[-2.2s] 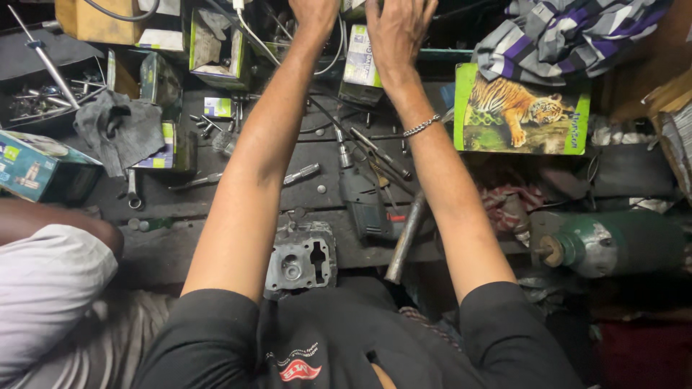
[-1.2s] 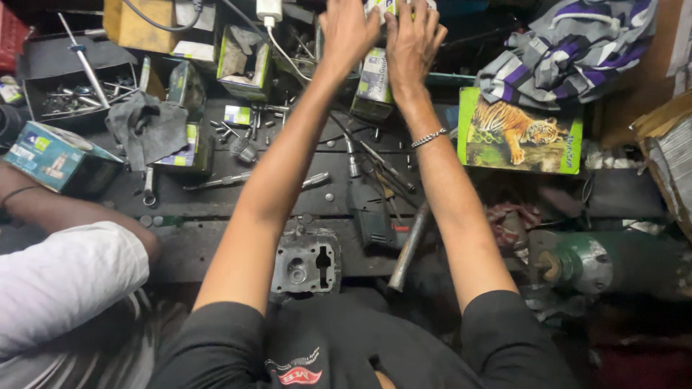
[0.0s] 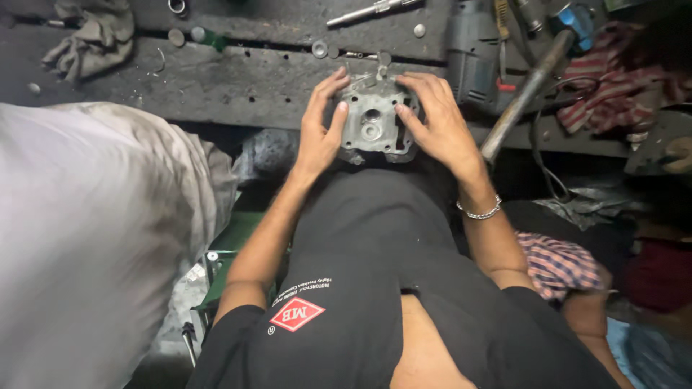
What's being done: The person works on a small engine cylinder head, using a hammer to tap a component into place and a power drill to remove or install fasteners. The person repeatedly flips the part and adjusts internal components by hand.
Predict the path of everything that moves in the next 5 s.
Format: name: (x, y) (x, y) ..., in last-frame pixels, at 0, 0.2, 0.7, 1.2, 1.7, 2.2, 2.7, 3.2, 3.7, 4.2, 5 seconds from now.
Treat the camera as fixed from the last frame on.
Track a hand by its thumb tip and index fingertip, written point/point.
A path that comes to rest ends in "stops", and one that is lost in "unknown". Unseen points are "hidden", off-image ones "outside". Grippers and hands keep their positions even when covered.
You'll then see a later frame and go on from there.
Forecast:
left hand: (345, 106)/(347, 83) (329, 123)/(330, 112) (360, 138)/(359, 130) (361, 145)/(358, 139) (360, 143)/(356, 138) (359, 140)/(357, 135) (358, 135)/(359, 123) (356, 133)/(360, 121) (355, 136)/(358, 125) (348, 141)/(351, 127) (347, 148)/(344, 135)
right hand: (396, 109)/(399, 80) (392, 119)/(391, 99) (376, 134)/(378, 128) (377, 142)/(380, 137) (381, 140)/(384, 131) (382, 138)/(387, 130) (373, 130)/(371, 114) (589, 133)/(633, 100) (381, 112)/(400, 110) (380, 143)/(377, 129) (375, 149)/(370, 132)

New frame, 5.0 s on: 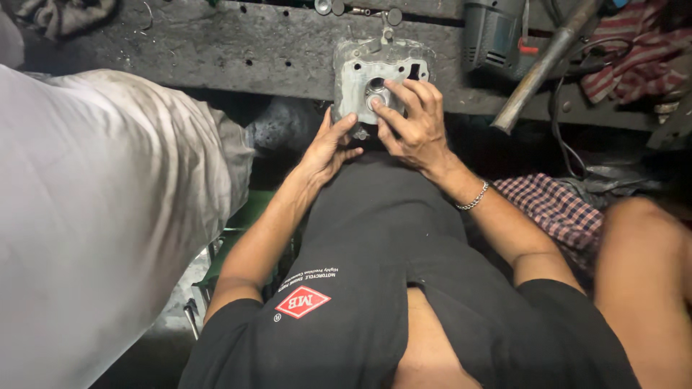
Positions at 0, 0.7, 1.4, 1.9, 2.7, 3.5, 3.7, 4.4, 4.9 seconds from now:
steel engine valve: (376, 102) (376, 101) (379, 102) (381, 101) (376, 105) (377, 105) (381, 107) (408, 17) outside
left hand: (351, 119)/(348, 106) (355, 120)/(352, 107) (357, 119)/(357, 103) (358, 119)/(358, 101) (353, 122)/(353, 105) (354, 125)/(355, 108) (354, 125)/(353, 110) (360, 111)/(359, 97) (366, 96)/(332, 69)
right hand: (381, 120)/(376, 101) (379, 124)/(376, 101) (385, 129)/(381, 102) (382, 124)/(381, 103) (377, 117)/(377, 107) (380, 119)/(384, 109) (378, 116)/(380, 101) outside outside

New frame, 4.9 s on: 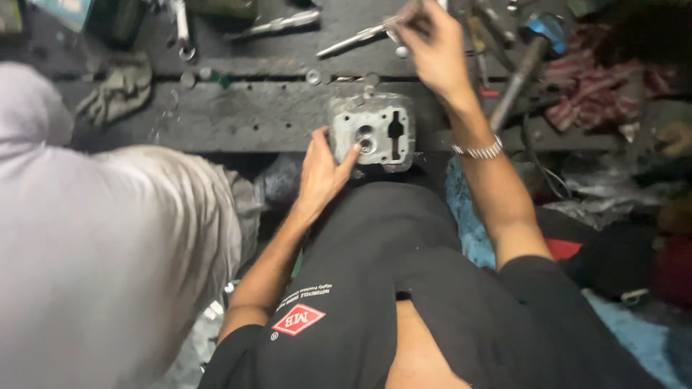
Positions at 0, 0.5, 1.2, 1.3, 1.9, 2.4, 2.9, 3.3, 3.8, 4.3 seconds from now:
small engine cylinder head: (372, 133) (372, 133) (399, 83) (399, 93) (381, 118) (396, 122) (396, 122) (396, 122) (396, 122) (379, 110)
steel engine valve: (396, 24) (372, 5) stops
thin steel rod: hidden hidden hidden hidden hidden outside (432, 67) (430, 77) (333, 67) (396, 96)
left hand: (358, 145)/(327, 126) (334, 142)/(305, 122) (352, 118)/(323, 77) (344, 127)/(319, 82) (334, 166)/(336, 129) (328, 99)/(333, 91) (412, 80)/(418, 50) (410, 97)/(436, 66) (343, 51)/(360, 46) (388, 94)/(402, 96)
right hand: (399, 29)/(403, 24) (393, 26)/outside (441, 116)/(451, 89) (442, 123)/(456, 97) (452, 137)/(452, 117) outside (471, 61)/(466, 49) (443, 70)/(425, 69) (484, 75)/(471, 69) (403, 120)/(404, 99)

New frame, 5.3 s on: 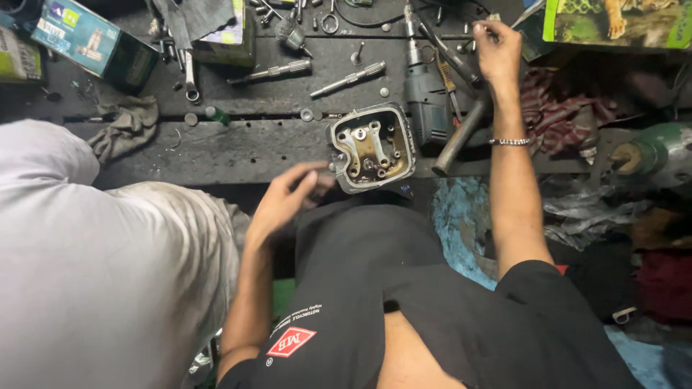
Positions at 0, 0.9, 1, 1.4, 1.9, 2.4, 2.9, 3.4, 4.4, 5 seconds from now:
left hand: (315, 180)/(324, 167) (384, 197)/(381, 179) (387, 204)/(387, 188) (376, 217)/(375, 207) (368, 179)/(363, 173) (356, 129)/(347, 128) (340, 132)/(331, 109) (354, 137)/(347, 115) (356, 145)/(345, 122) (356, 147)/(346, 125)
right hand: (475, 25)/(481, 18) (391, 178)/(389, 152) (393, 181)/(388, 157) (404, 182)/(369, 172) (421, 175)/(393, 160) (414, 174)/(412, 163) (374, 138)/(370, 126) (379, 140)/(363, 128) (377, 145)/(361, 136) (377, 150)/(360, 138)

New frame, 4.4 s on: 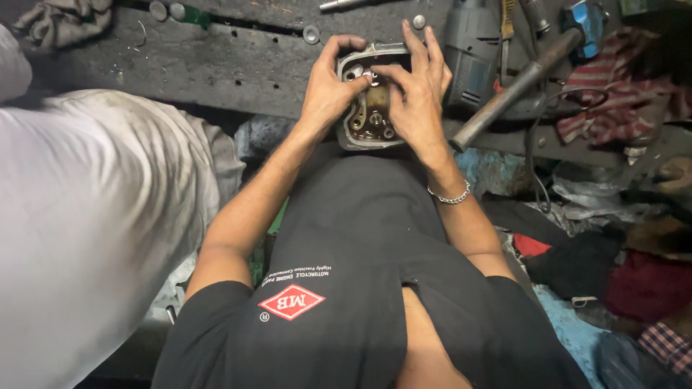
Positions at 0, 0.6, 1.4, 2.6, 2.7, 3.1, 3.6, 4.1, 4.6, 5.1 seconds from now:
small engine cylinder head: (374, 97) (374, 102) (377, 106) (387, 108) stops
left hand: (369, 81)/(362, 47) (368, 84)/(362, 52) (369, 93)/(354, 55) (377, 116)/(367, 82) (377, 117)/(367, 85) (379, 115)/(369, 86) (381, 119)/(370, 88) stops
right hand: (393, 86)/(376, 71) (393, 93)/(374, 75) (383, 88)/(411, 35) (391, 116)/(406, 72) (392, 119)/(407, 75) (396, 114)/(411, 78) (395, 122)/(412, 80) stops

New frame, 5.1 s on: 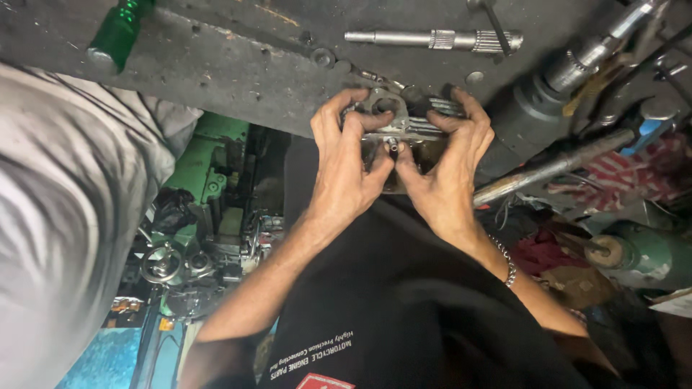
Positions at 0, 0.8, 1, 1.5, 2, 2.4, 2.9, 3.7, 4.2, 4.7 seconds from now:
left hand: (387, 150)/(385, 114) (387, 153)/(385, 117) (386, 153)/(385, 118) (388, 158)/(385, 121) (389, 162)/(386, 122) (389, 158)/(388, 123) (390, 162)/(390, 124) (390, 163)/(387, 126) (391, 167)/(387, 129) (394, 170)/(390, 129)
right hand: (401, 150)/(435, 116) (403, 151)/(437, 119) (403, 149)/(436, 120) (404, 156)/(438, 121) (405, 156)/(439, 120) (406, 157)/(439, 122) (411, 157)/(441, 125) (407, 161)/(439, 126) (410, 163)/(441, 128) (419, 165)/(438, 121)

